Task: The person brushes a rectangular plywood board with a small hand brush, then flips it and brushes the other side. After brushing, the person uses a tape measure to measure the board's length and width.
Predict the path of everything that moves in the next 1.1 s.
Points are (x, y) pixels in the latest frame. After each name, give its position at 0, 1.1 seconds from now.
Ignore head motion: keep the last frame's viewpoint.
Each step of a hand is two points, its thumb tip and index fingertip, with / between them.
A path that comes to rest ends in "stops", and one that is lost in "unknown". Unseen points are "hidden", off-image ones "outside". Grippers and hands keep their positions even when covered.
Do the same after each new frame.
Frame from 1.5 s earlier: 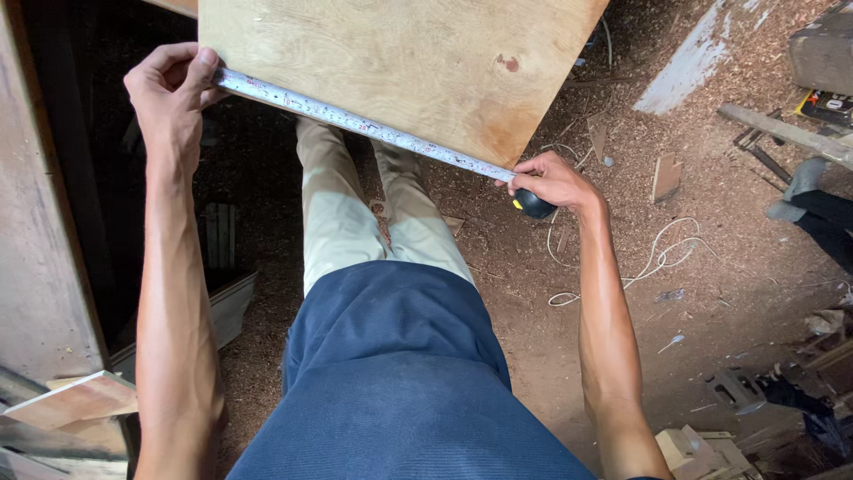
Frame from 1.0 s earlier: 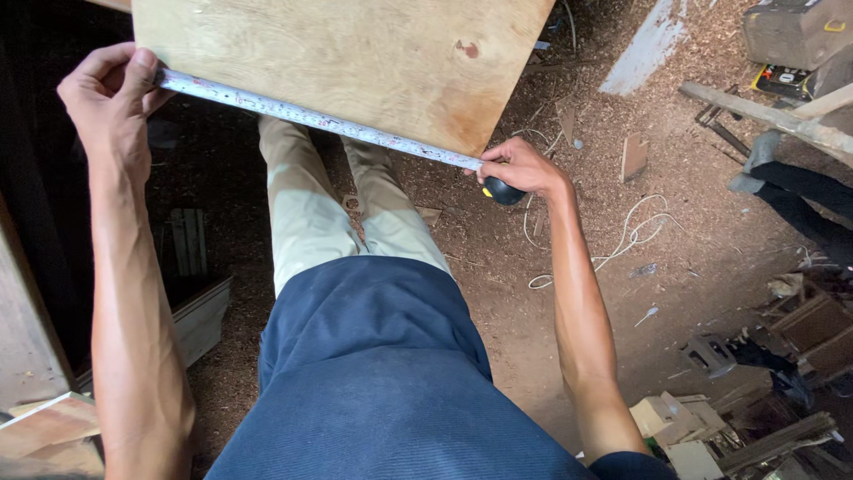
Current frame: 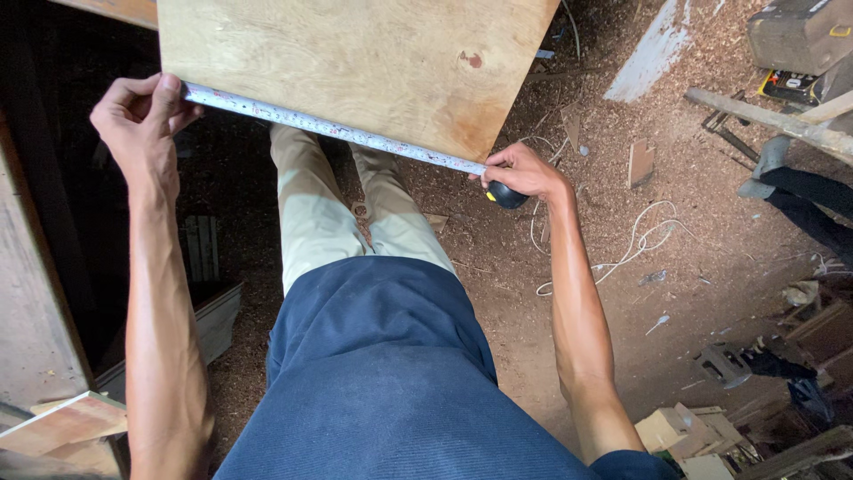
black and yellow tape measure: (505, 193) (470, 219)
left hand: (169, 74)/(173, 80) outside
right hand: (485, 179)/(476, 179) (455, 193)/(464, 187)

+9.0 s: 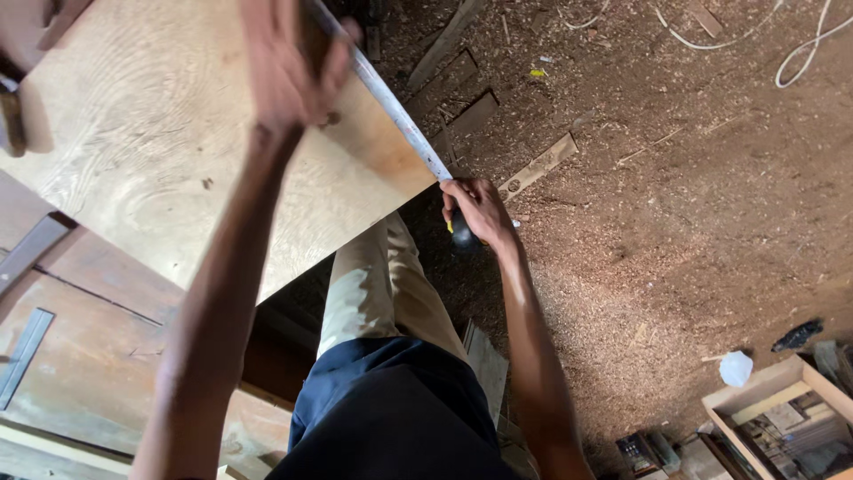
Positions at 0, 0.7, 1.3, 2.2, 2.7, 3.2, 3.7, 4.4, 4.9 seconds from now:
left hand: (360, 53)/outside (395, 91)/(330, 11) (394, 93)/(341, 23) (390, 91)/(342, 23) (386, 91)/(336, 21) (386, 103)/(336, 33) (388, 109)/(340, 39) (391, 100)/(343, 29) (387, 100)/(340, 34)

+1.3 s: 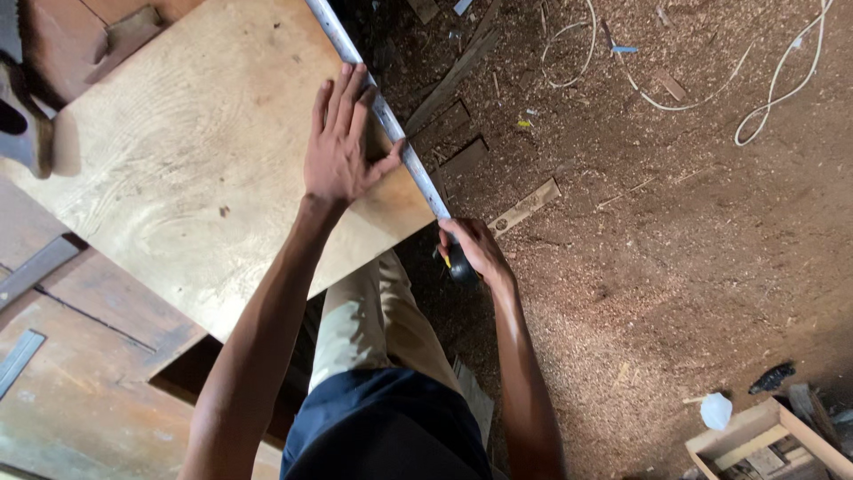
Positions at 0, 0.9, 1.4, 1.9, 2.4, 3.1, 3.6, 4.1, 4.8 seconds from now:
left hand: (406, 140)/(366, 81) (402, 138)/(366, 81) (399, 138)/(361, 79) (398, 148)/(360, 89) (399, 153)/(363, 93) (402, 145)/(366, 85) (398, 145)/(363, 90) (394, 145)/(362, 94) (398, 143)/(370, 99)

